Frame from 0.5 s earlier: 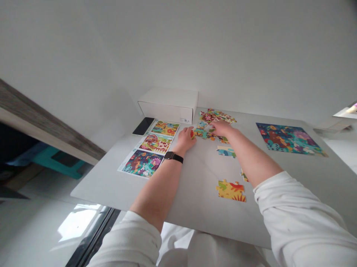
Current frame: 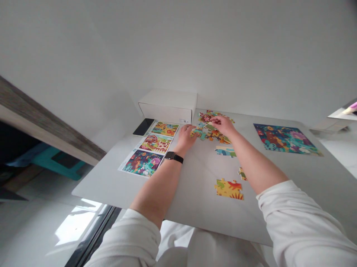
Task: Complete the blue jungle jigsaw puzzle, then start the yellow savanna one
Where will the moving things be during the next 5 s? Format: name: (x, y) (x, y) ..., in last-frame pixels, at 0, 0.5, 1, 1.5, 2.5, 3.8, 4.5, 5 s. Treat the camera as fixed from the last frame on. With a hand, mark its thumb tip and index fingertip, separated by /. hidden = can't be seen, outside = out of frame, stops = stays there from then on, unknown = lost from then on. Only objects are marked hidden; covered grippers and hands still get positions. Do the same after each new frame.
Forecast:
green and cream puzzle piece: (211, 123) (218, 136) (214, 147) (213, 148) (197, 147) stops
left hand: (196, 133)/(196, 128) (215, 139)/(211, 139) (213, 147)/(209, 150) (212, 150)/(208, 147) (194, 146)/(193, 141) (211, 150)/(203, 160) stops
right hand: (210, 124)/(209, 121) (225, 133)/(224, 132) (220, 148)/(221, 151) (220, 150)/(220, 153) (228, 144)/(226, 146) (251, 136)/(247, 136) (231, 142)/(230, 132) (230, 142)/(228, 132)

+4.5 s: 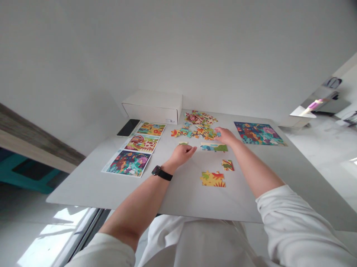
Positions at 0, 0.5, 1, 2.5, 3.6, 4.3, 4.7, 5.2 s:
green, yellow and blue puzzle piece: hidden (214, 134) (209, 151) (205, 155) (197, 171) (197, 176) stops
left hand: (196, 148)/(188, 156) (196, 148)/(190, 156) (205, 153)/(203, 154) (205, 164)/(206, 153) (195, 178)/(199, 172) (194, 182)/(196, 178) (195, 184)/(198, 180) (195, 177)/(198, 175)
right hand: (215, 139)/(213, 131) (214, 139)/(211, 130) (214, 157)/(208, 143) (209, 161)/(207, 148) (214, 171)/(210, 169) (212, 183)/(205, 176) stops

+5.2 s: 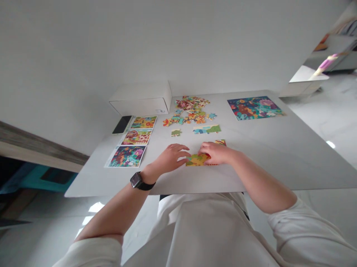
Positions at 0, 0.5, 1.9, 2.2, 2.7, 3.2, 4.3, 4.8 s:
left hand: (188, 160)/(191, 158) (187, 131)/(179, 140) (181, 133)/(180, 137) (174, 125)/(174, 119) (185, 117)/(185, 108) (189, 115)/(188, 110) (188, 120)/(186, 116) (190, 126)/(185, 128)
right hand: (206, 163)/(199, 158) (203, 154)/(198, 149) (210, 118)/(207, 111) (208, 115)/(207, 111) (191, 117)/(192, 110) (200, 115)/(200, 110) (193, 128)/(196, 128) (197, 127)/(196, 126)

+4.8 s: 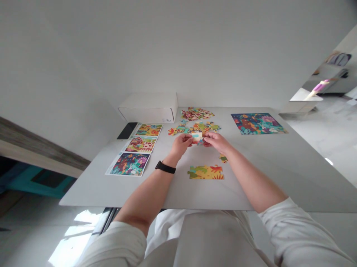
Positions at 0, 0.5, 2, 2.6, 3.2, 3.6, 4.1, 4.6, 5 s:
left hand: (196, 138)/(191, 139) (191, 138)/(188, 138) (192, 146)/(195, 144) (191, 146)/(197, 144) (191, 145)/(196, 144) (188, 142)/(194, 138) (179, 146)/(181, 136) (175, 136)/(175, 130) (170, 132)/(169, 125)
right hand: (203, 139)/(202, 138) (204, 141)/(201, 132) (204, 145)/(201, 144) stops

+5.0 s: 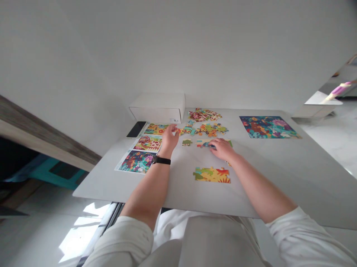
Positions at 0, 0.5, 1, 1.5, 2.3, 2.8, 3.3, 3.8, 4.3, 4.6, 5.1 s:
teal puzzle piece with red plant: hidden hidden (187, 125) (192, 131) (200, 148) (201, 150) (200, 152) (195, 151) (190, 173) (192, 173) (184, 172)
left hand: (177, 131)/(176, 125) (185, 132)/(187, 126) (185, 133)/(188, 127) (194, 137)/(195, 127) (198, 154)/(198, 143) (199, 157)/(199, 145) (200, 159)/(201, 147) (196, 158)/(196, 145) (189, 179)/(193, 171) (191, 179)/(193, 174) (183, 178)/(186, 175)
right hand: (210, 149)/(207, 145) (211, 149)/(208, 146) (211, 149)/(208, 146) (211, 149)/(207, 145) (203, 157)/(203, 140) (204, 158)/(202, 145) (203, 160)/(201, 148) (205, 160)/(202, 145) (208, 169)/(202, 168) (207, 174)/(203, 175) (206, 174)/(204, 175)

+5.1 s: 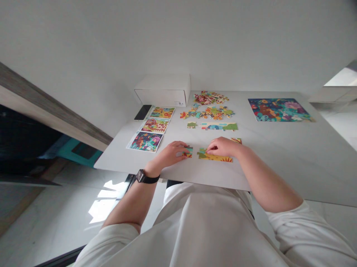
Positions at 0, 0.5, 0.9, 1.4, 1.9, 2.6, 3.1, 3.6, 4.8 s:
teal and green puzzle piece: hidden hidden hidden hidden hidden (195, 114) (198, 114) (204, 130) (201, 141)
left hand: (187, 157)/(190, 154) (187, 154)/(190, 150) (180, 125)/(181, 118) (186, 118)/(185, 110) (191, 117)/(191, 107) (185, 114)/(184, 105) (196, 112)/(197, 112) (204, 130)/(197, 129) (192, 137)/(189, 139)
right hand: (209, 154)/(207, 155) (208, 153)/(207, 155) (209, 142)/(206, 143) (212, 138)/(208, 139) (216, 120)/(213, 120) (196, 120)/(197, 111) (203, 119)/(195, 107) (209, 128)/(208, 125) (204, 147)/(199, 141)

